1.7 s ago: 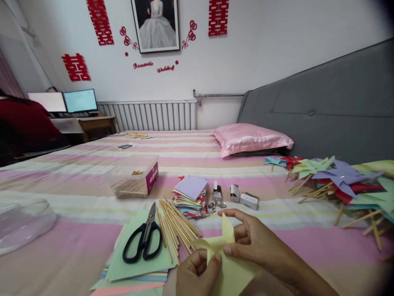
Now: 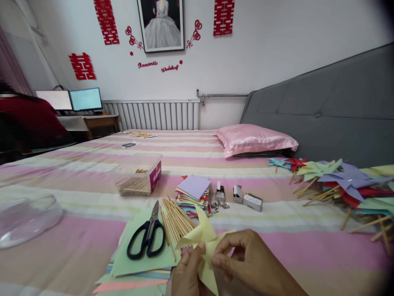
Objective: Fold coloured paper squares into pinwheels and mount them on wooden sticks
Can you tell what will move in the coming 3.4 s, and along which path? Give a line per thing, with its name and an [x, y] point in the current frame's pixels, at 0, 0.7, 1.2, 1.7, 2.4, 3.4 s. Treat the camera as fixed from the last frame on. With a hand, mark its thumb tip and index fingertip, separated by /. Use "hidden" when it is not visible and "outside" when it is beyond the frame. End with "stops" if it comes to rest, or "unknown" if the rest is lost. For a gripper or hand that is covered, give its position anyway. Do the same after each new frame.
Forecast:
small metal thumbtack: hidden hidden hidden hidden [221, 218] [228, 225]
right hand: [216, 261]/[212, 266] [216, 244]/[217, 252] [227, 231]/[228, 229] [229, 220]/[224, 205] [230, 222]/[222, 224] [235, 223]/[229, 223]

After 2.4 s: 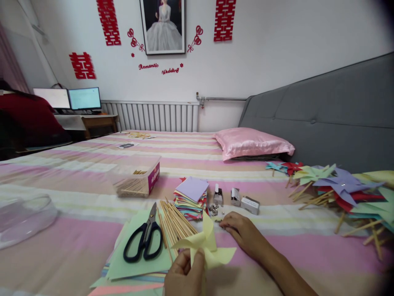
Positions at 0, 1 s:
small metal thumbtack: [219, 221] [226, 227]

